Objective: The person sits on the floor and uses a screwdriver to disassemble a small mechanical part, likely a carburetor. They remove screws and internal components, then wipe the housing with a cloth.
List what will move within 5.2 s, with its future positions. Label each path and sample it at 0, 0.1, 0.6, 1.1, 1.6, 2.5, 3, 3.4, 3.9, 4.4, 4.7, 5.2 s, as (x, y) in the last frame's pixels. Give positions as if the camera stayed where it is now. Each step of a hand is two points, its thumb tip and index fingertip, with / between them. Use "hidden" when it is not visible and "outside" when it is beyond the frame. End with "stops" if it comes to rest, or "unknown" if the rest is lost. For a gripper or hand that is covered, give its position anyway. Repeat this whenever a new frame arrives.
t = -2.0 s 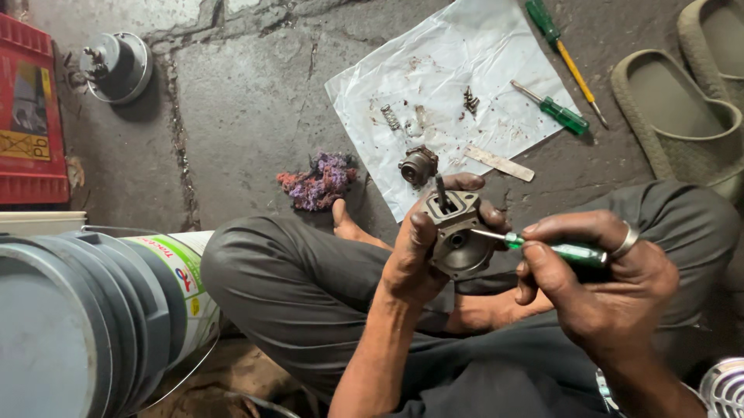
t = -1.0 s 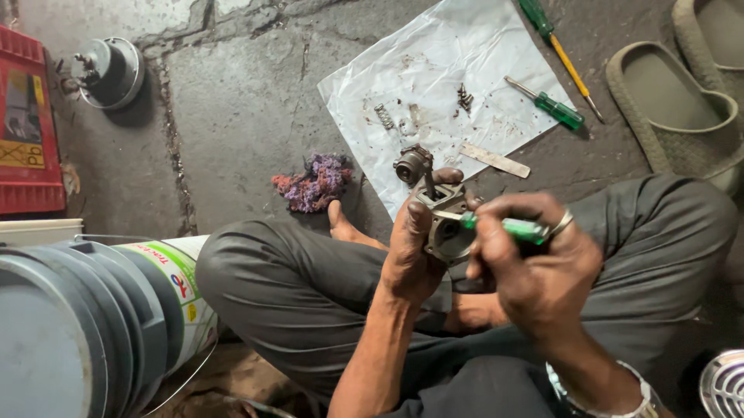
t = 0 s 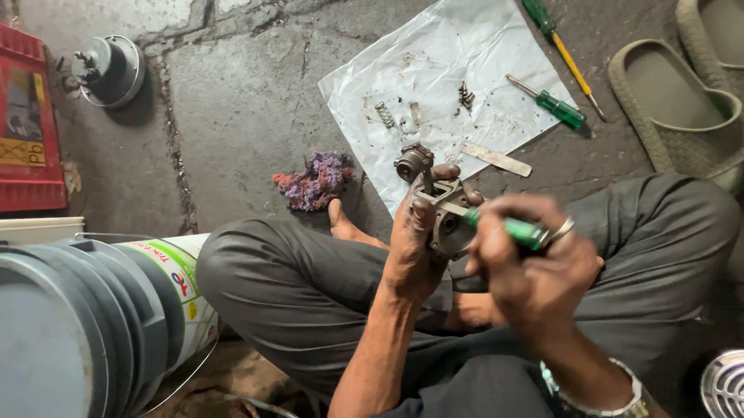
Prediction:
metal pump housing with lever: (448, 221) (449, 219) (436, 191) (426, 150) (410, 124) (362, 106) (398, 112) (407, 107) (415, 149) (414, 166) (424, 172) (437, 206)
small green screwdriver: (502, 226) (514, 215) (496, 185) (537, 134) (517, 150) (492, 125) stops
maroon and grey rag: hidden hidden hidden (464, 220) (464, 220) (397, 162) (481, 246) (368, 172) (530, 201) (416, 173) (442, 220) (466, 203)
left hand: (418, 203)/(452, 172) (414, 202)/(447, 172) (409, 169)/(434, 152) (372, 152)/(407, 137) (352, 143)/(389, 117) (336, 132)/(358, 77) (353, 132)/(375, 90) (376, 135)/(411, 92) (354, 132)/(420, 101) (384, 142)/(418, 143) (391, 148)/(428, 148) (418, 157)/(465, 171)
right hand: (492, 224)/(487, 212) (497, 210)/(494, 203) (471, 180)/(473, 172) (526, 130)/(510, 123) (499, 151)/(496, 166) (423, 175)/(412, 154) (500, 228)/(485, 231) (373, 174)/(376, 125) (492, 215)/(476, 192) (460, 194)/(426, 165) (464, 227)/(450, 215) (484, 259)/(485, 195)

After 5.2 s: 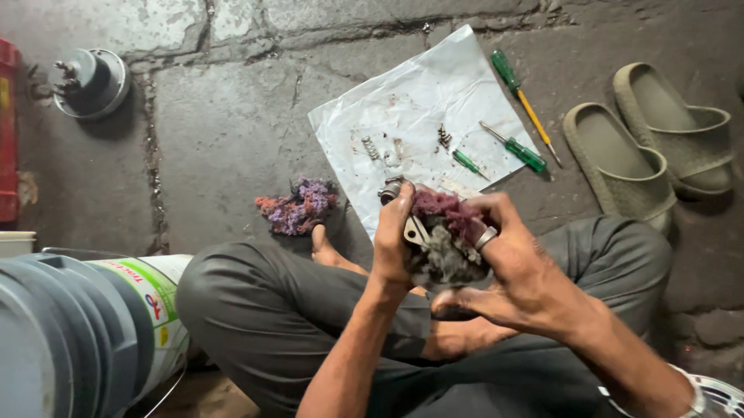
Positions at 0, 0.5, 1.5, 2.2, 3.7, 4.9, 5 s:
metal pump housing with lever: (418, 235) (447, 253) (440, 248) (416, 220) (398, 157) stops
small green screwdriver: (468, 164) (468, 164) (468, 164) (468, 164) (468, 164) (495, 199) (497, 195)
maroon and grey rag: (448, 232) (508, 310) (502, 261) (477, 270) hidden (446, 200) (446, 200)
round metal pump cover: (392, 189) (392, 189) (392, 189) (392, 189) (413, 220) (433, 226) (435, 226)
left hand: (402, 188)/(444, 204) (426, 210)/(467, 238) (400, 221)/(457, 246) (350, 199)/(418, 187) (374, 195)/(414, 191) (411, 194)/(439, 202) (413, 197)/(439, 205)
right hand: (461, 286)/(463, 227) (513, 324)/(504, 260) (486, 283)/(492, 253) (477, 284)/(471, 244) (411, 251)/(414, 191) (479, 209)/(498, 186) (478, 206)/(499, 185)

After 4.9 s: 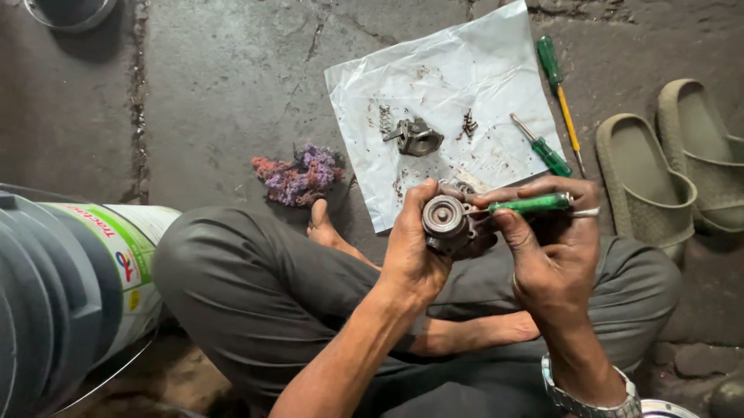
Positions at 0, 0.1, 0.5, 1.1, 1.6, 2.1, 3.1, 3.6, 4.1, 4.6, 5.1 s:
small green screwdriver: (525, 206) (528, 202) (527, 214) (526, 228) (522, 243) (535, 239) (513, 240) (493, 250) (486, 244) (496, 258) (520, 231)
left hand: (426, 181)/(454, 195) (427, 184)/(453, 198) (433, 185)/(462, 199) (430, 190)/(461, 205) (430, 194)/(460, 204) (432, 199)/(467, 205) (421, 201)/(458, 211) (419, 195)/(441, 200) (419, 197)/(433, 199) (434, 197)/(438, 195) (464, 214)/(458, 203)
right hand: (502, 212)/(529, 191) (502, 209)/(530, 191) (500, 213)/(536, 199) (499, 227)/(533, 211) (496, 238)/(531, 230) (502, 239)/(538, 237) (486, 237)/(516, 233) (471, 242)/(502, 237) (466, 238)/(496, 236) (469, 238)/(501, 246) (486, 219)/(495, 215)

